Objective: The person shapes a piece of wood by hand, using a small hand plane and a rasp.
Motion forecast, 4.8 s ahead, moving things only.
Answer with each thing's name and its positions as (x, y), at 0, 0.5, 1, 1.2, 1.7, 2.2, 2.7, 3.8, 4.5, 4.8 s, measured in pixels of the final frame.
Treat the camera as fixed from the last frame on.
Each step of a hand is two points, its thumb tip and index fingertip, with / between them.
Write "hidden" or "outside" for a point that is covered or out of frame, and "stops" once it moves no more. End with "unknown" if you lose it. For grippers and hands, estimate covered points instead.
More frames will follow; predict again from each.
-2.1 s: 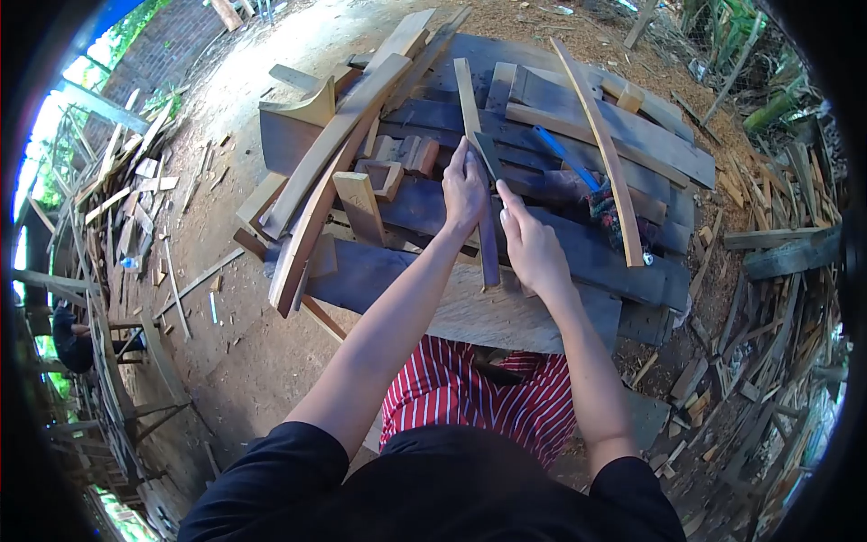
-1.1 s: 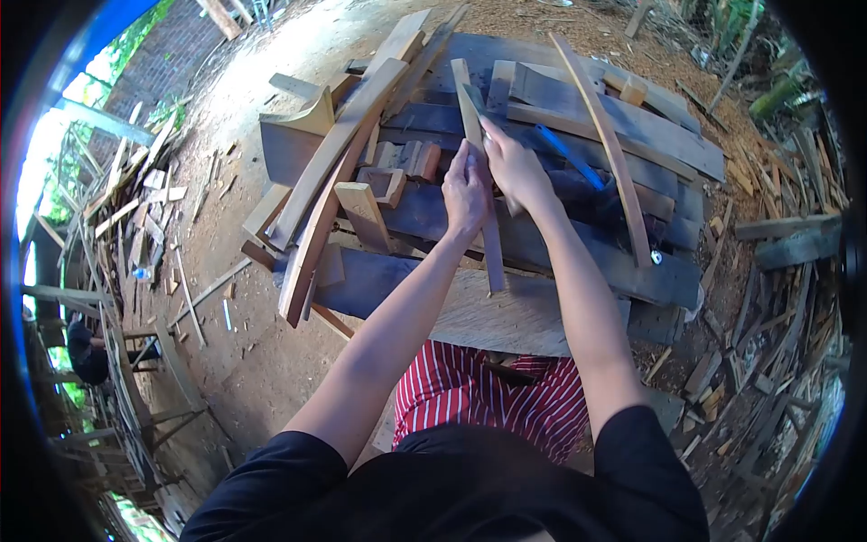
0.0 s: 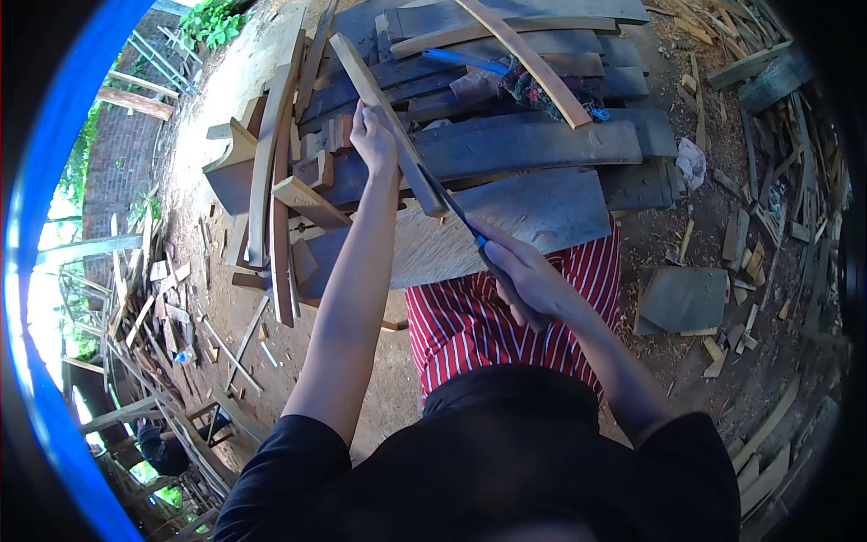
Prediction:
short wooden slat: (389, 122) (381, 123) (381, 122) (380, 126) (388, 137) (376, 143) (367, 139) (378, 125) (387, 127) (387, 128)
flat metal rasp with dark handle: (474, 233) (436, 198) (464, 219) (481, 230) (478, 231) (453, 205) (413, 172) (480, 212) (439, 236) (431, 205)
left hand: (365, 109)/(366, 95) (355, 111)/(355, 100) (355, 116)/(365, 104) (374, 125)/(378, 119) (365, 156)/(357, 137) (430, 235)/(427, 211) (428, 234)/(426, 213) (408, 158)/(372, 141) (381, 126)/(382, 108) (375, 127)/(365, 113)
right hand: (492, 248)/(471, 221) (448, 205)/(435, 176) (476, 249)/(468, 217) (497, 260)/(485, 222) (497, 266)/(485, 229) (473, 240)/(457, 202) (433, 200)/(416, 168) (492, 230)/(485, 196) (450, 264)/(446, 224) (444, 227)/(439, 188)

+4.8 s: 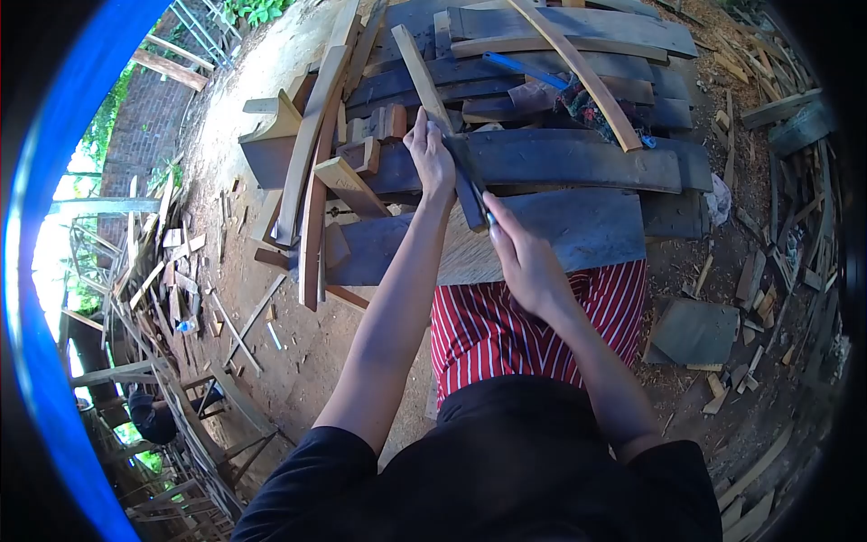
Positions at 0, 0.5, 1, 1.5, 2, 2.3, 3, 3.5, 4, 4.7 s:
flat metal rasp with dark handle: (485, 206) (482, 197) (497, 217) (485, 188) (485, 191) (465, 142) (511, 230) (497, 212) (507, 234) (505, 217)
right hand: (496, 230)/(494, 190) (496, 217)/(490, 183) (505, 223)/(497, 189) (497, 215)/(491, 177) (495, 214)/(488, 177) (478, 165)/(473, 138) (527, 239)/(511, 213) (510, 230)/(500, 199) (517, 259)/(513, 219) (513, 243)/(509, 198)

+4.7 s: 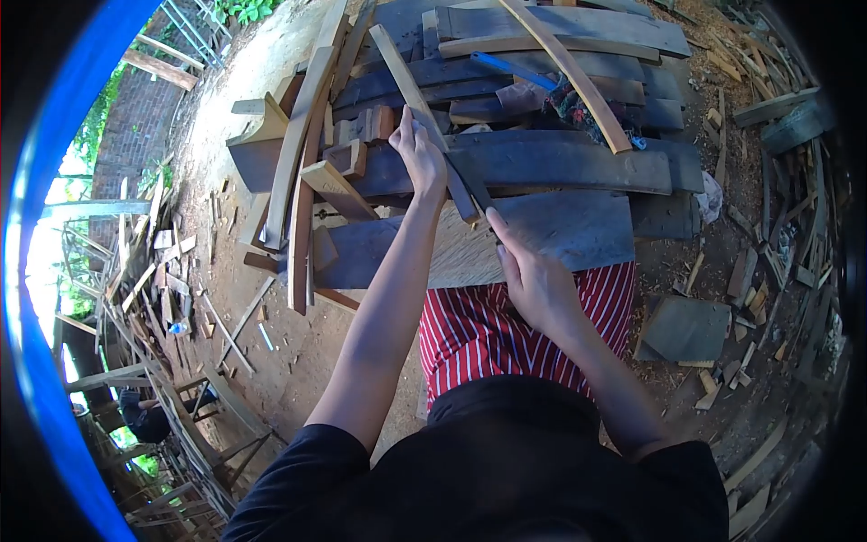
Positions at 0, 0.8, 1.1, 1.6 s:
flat metal rasp with dark handle: (492, 221) (481, 204) stops
right hand: (499, 247)/(495, 202) (496, 233)/(488, 193) (492, 226)/(484, 188) (490, 228)/(484, 190)

